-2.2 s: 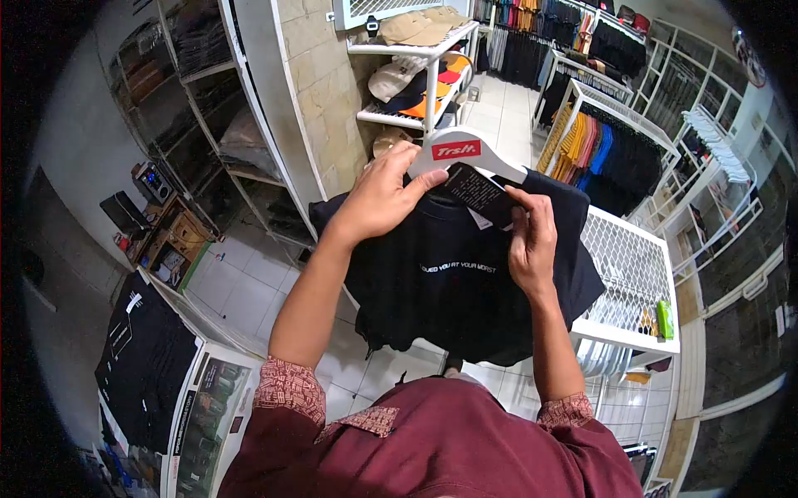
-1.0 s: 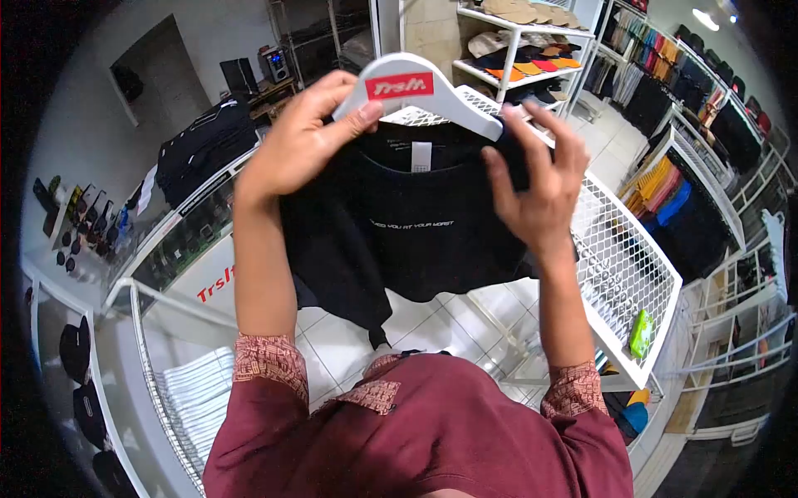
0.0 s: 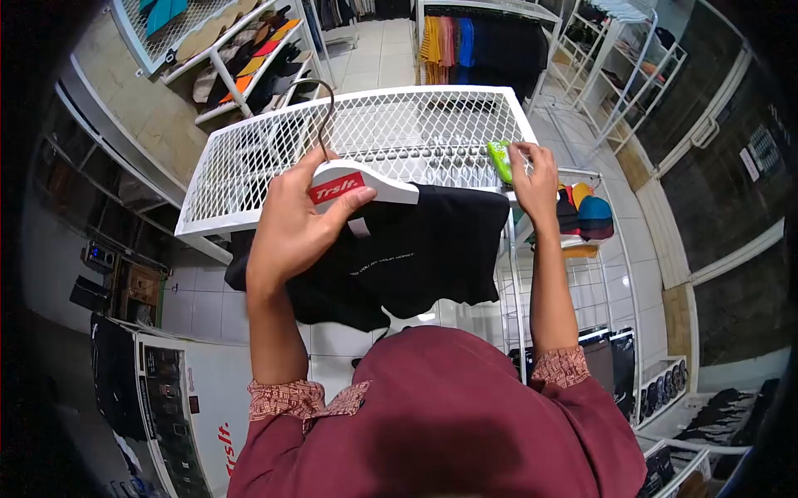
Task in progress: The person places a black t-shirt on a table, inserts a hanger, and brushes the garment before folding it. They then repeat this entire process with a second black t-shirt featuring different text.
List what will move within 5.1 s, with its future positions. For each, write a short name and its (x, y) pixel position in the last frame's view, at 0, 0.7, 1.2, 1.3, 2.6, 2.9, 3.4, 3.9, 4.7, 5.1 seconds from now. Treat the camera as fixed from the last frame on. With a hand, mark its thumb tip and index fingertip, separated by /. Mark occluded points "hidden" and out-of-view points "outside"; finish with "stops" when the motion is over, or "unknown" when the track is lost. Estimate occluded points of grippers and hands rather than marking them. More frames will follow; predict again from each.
black t-shirt with one line of small text: (387, 259) (269, 320) (236, 376) (232, 373) (218, 360) (222, 351) (222, 341) (220, 328) (233, 326) (243, 325)
white hanger with red logo: (343, 187) (200, 267) (166, 348) (166, 345) (170, 354) (169, 351) (195, 355) (201, 355) (214, 346) (222, 345)
green clothes brush: (501, 161) (276, 243) (222, 272) (211, 291) (256, 222) (263, 225) (268, 209) (267, 196) (236, 258) (245, 264)
left hand: (369, 190)/(348, 167) (205, 255)/(206, 266) (165, 335)/(174, 345) (165, 332)/(171, 340) (168, 341)/(173, 349) (171, 339)/(172, 346) (200, 362)/(183, 331) (203, 368)/(193, 340) (215, 359)/(211, 332) (220, 351)/(219, 326)
right hand: (509, 150)/(517, 144) (273, 271)/(253, 227) (219, 298)/(199, 257) (216, 314)/(185, 285) (240, 244)/(240, 205) (254, 239)/(253, 204) (259, 222)/(256, 189) (253, 208)/(253, 177) (233, 280)/(210, 244) (240, 287)/(220, 250)

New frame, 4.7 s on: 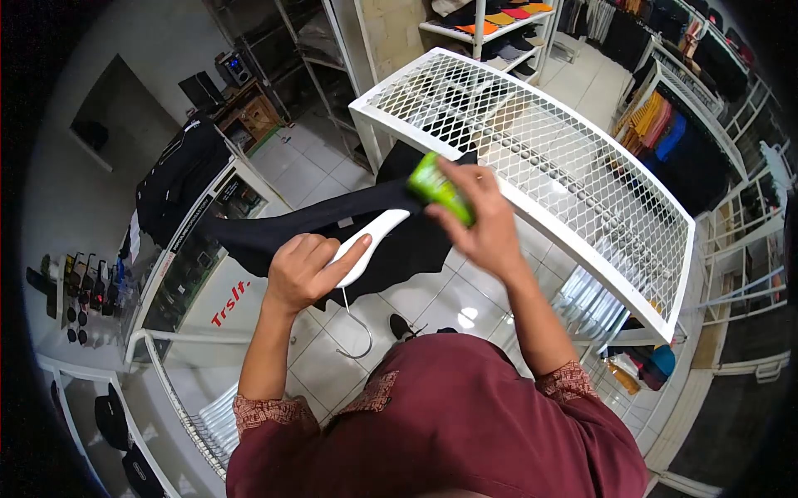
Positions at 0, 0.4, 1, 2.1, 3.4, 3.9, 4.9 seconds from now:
black t-shirt with one line of small text: (393, 249) (407, 257) (376, 288) (321, 272) (429, 256) (506, 275) (589, 317)
white hanger with red logo: (355, 251) (366, 256) (337, 217) (288, 236) (378, 272) (430, 231) (529, 232)
green clothes brush: (440, 189) (448, 203) (421, 243) (389, 188) (512, 191) (570, 232) (665, 270)
left hand: (340, 260)/(369, 239) (353, 258)/(382, 240) (354, 240)/(336, 214) (282, 222)/(301, 238) (376, 273)/(403, 253) (440, 244)/(449, 210) (538, 226)/(526, 233)
right hand: (433, 211)/(441, 162) (440, 225)/(448, 177) (425, 295)/(402, 238) (378, 207)/(398, 159) (500, 202)/(517, 168) (553, 247)/(595, 210) (656, 272)/(678, 270)

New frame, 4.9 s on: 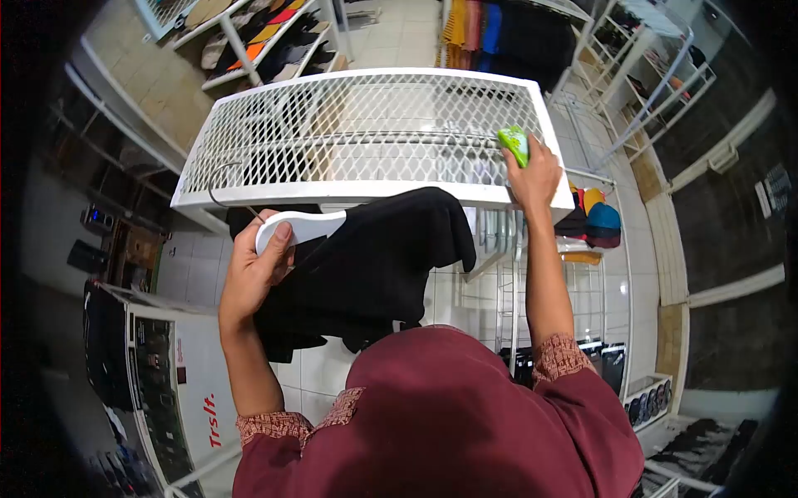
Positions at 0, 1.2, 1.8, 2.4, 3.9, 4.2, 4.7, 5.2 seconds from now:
black t-shirt with one line of small text: (362, 274) (256, 265) (238, 229) (216, 230) (123, 296) stops
white hanger with red logo: (287, 228) (262, 219) hidden hidden hidden hidden hidden hidden
black t-shirt with 'feel so cold like winter' text: (102, 342) (102, 342) (102, 342) (102, 342) (100, 344) (94, 344) (110, 346) (123, 348)
left hand: (284, 219)/(292, 229) (267, 229)/(262, 220) (249, 242)/(251, 237) (232, 254)/(228, 242) (106, 389)/(99, 384) (100, 394)/(94, 390) (124, 401)/(117, 400) (142, 381)/(134, 380)
right hand: (507, 153)/(532, 135) (271, 276)/(277, 263) (261, 233)/(273, 220) (239, 239)/(244, 207) (96, 329)/(95, 327) (83, 323)/(83, 321) (111, 324)/(108, 324) (101, 318)/(101, 324)

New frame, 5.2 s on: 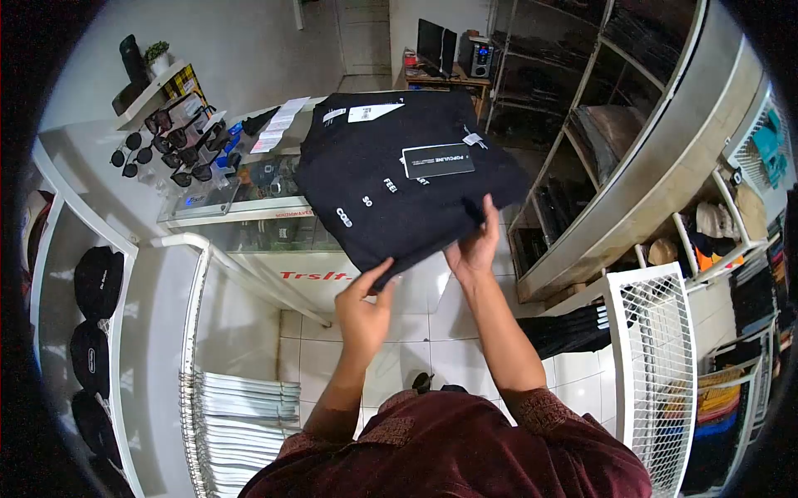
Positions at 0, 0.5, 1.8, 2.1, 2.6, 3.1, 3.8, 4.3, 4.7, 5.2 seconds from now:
black t-shirt with 'feel so cold like winter' text: (405, 187) (452, 201) (658, 430) (637, 435) (636, 427) (638, 431) (653, 426) (682, 424) (672, 416) (690, 415)
left hand: (393, 282)/(387, 260) (385, 195)/(368, 189) (678, 396)/(678, 389) (659, 401)/(665, 381) (664, 386)/(669, 373) (683, 397)/(671, 389) (696, 386)/(691, 364) (693, 397)/(711, 372) (692, 380)/(693, 358) (716, 375)/(712, 366)
right hand: (484, 195)/(461, 180) (499, 187)/(495, 177) (686, 453)/(686, 451) (653, 471)/(653, 477) (658, 473)/(655, 476) (668, 456)/(660, 458) (678, 454)/(672, 461) (688, 465)/(699, 465) (685, 450)/(681, 461) (708, 455)/(701, 460)

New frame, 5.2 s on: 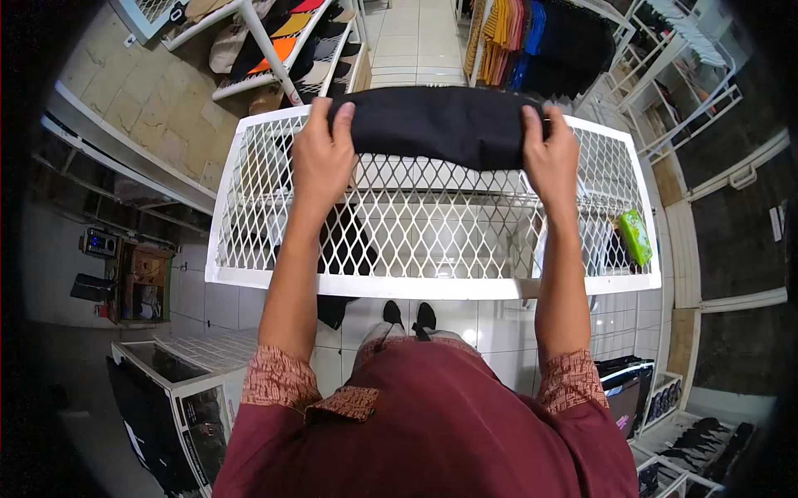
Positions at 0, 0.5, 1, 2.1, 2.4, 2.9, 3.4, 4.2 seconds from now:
black t-shirt with 'feel so cold like winter' text: (436, 128) (432, 206) (426, 247) (456, 223) (456, 222) (420, 203) (419, 201) (411, 192)
left hand: (345, 105)/(335, 107) (358, 232)/(355, 236) (362, 309)/(354, 313) (513, 149)/(491, 127) (505, 138)/(499, 133) (415, 112)/(419, 114) (418, 119)/(422, 121) (386, 110)/(379, 112)
right hand: (528, 107)/(536, 115) (502, 233)/(511, 230) (503, 300)/(503, 297) (493, 299)/(512, 306) (489, 301)/(510, 299) (436, 253)/(438, 243) (446, 95)/(451, 89) (450, 89)/(449, 96)

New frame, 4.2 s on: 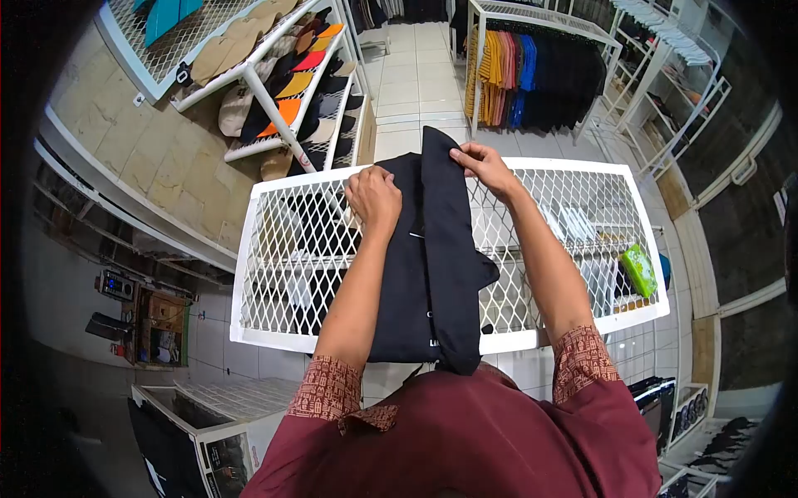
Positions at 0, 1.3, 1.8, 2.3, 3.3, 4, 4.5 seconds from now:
black t-shirt with 'feel so cold like winter' text: (421, 255) (439, 252) (445, 259) (444, 271) (436, 314) (431, 295) (454, 274)
left hand: (392, 177)/(385, 179) (352, 266)/(331, 274) (348, 295)/(341, 297) (360, 361)/(346, 361) (340, 369)/(357, 356) (365, 369)/(356, 362) (385, 368)/(372, 363)
right hand: (450, 153)/(450, 158) (557, 205)/(579, 200) (594, 191)/(601, 187) (533, 346)/(534, 347) (555, 345)/(554, 343) (362, 212)/(385, 204) (370, 148)/(385, 151)

